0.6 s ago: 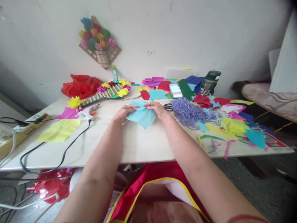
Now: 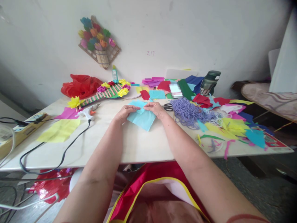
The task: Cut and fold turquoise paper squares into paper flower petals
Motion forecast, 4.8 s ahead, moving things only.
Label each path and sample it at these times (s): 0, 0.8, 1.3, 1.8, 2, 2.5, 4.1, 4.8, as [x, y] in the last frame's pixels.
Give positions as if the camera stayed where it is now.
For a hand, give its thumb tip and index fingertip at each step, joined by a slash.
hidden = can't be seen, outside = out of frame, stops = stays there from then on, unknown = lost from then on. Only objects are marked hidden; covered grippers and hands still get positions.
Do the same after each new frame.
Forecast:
left hand: [137, 111]/[140, 109] [138, 110]/[139, 110] [141, 112]/[139, 113] [141, 111]/[132, 113] [138, 108]/[130, 112] [143, 114]/[138, 115] [136, 106]/[134, 110] [135, 105]/[131, 110]

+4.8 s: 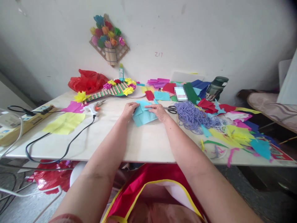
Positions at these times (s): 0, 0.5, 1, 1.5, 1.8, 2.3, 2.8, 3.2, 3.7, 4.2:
left hand: [140, 105]/[135, 109] [139, 104]/[135, 108] [143, 105]/[139, 109] [145, 105]/[140, 110] [144, 105]/[140, 110] [147, 107]/[143, 110] [146, 107]/[141, 109] [145, 106]/[140, 109] stops
right hand: [148, 110]/[144, 107] [148, 110]/[144, 109] [146, 109]/[144, 110] [146, 108]/[146, 110] [146, 107]/[152, 112] [146, 108]/[151, 112] [147, 107]/[151, 111] [148, 114]/[146, 108] stops

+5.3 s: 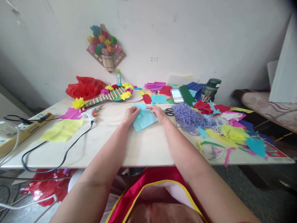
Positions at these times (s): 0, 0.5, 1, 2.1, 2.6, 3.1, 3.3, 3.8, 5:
right hand: [150, 110]/[145, 109] [144, 110]/[150, 115] [144, 113]/[147, 114] [144, 112]/[146, 113] [145, 111]/[147, 112] [146, 111]/[147, 111] [146, 110]/[148, 111] [146, 111]/[147, 112] [147, 108]/[148, 111]

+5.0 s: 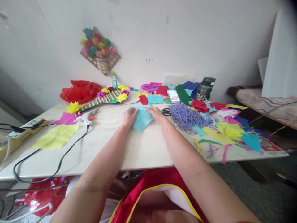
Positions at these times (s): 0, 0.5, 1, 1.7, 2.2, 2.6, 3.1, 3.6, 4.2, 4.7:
right hand: [144, 109]/[145, 112] [144, 112]/[146, 113] [144, 109]/[144, 111] [142, 111]/[143, 112] [141, 113]/[143, 113] [141, 112]/[140, 109] [143, 114]/[139, 111] [144, 113]/[139, 112] [145, 107]/[142, 109] [142, 111]/[144, 114]

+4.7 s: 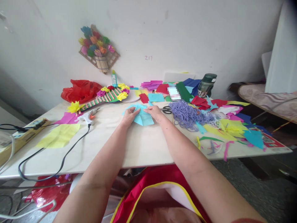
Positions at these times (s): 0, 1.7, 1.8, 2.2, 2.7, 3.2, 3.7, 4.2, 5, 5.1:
right hand: [142, 110]/[145, 112] [141, 113]/[147, 115] [141, 114]/[147, 115] [140, 115]/[149, 115] [140, 115]/[148, 116] stops

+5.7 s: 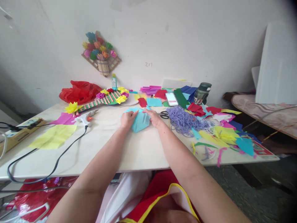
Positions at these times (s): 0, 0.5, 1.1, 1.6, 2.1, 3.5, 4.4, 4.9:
left hand: [138, 111]/[133, 119] [132, 109]/[129, 116] [136, 114]/[133, 117] [135, 117]/[135, 116] [135, 116]/[135, 114] [137, 114]/[136, 111] [138, 116]/[137, 116] [139, 117]/[138, 116]
right hand: [144, 110]/[142, 113] [139, 115]/[142, 116] [142, 115]/[143, 116] stops

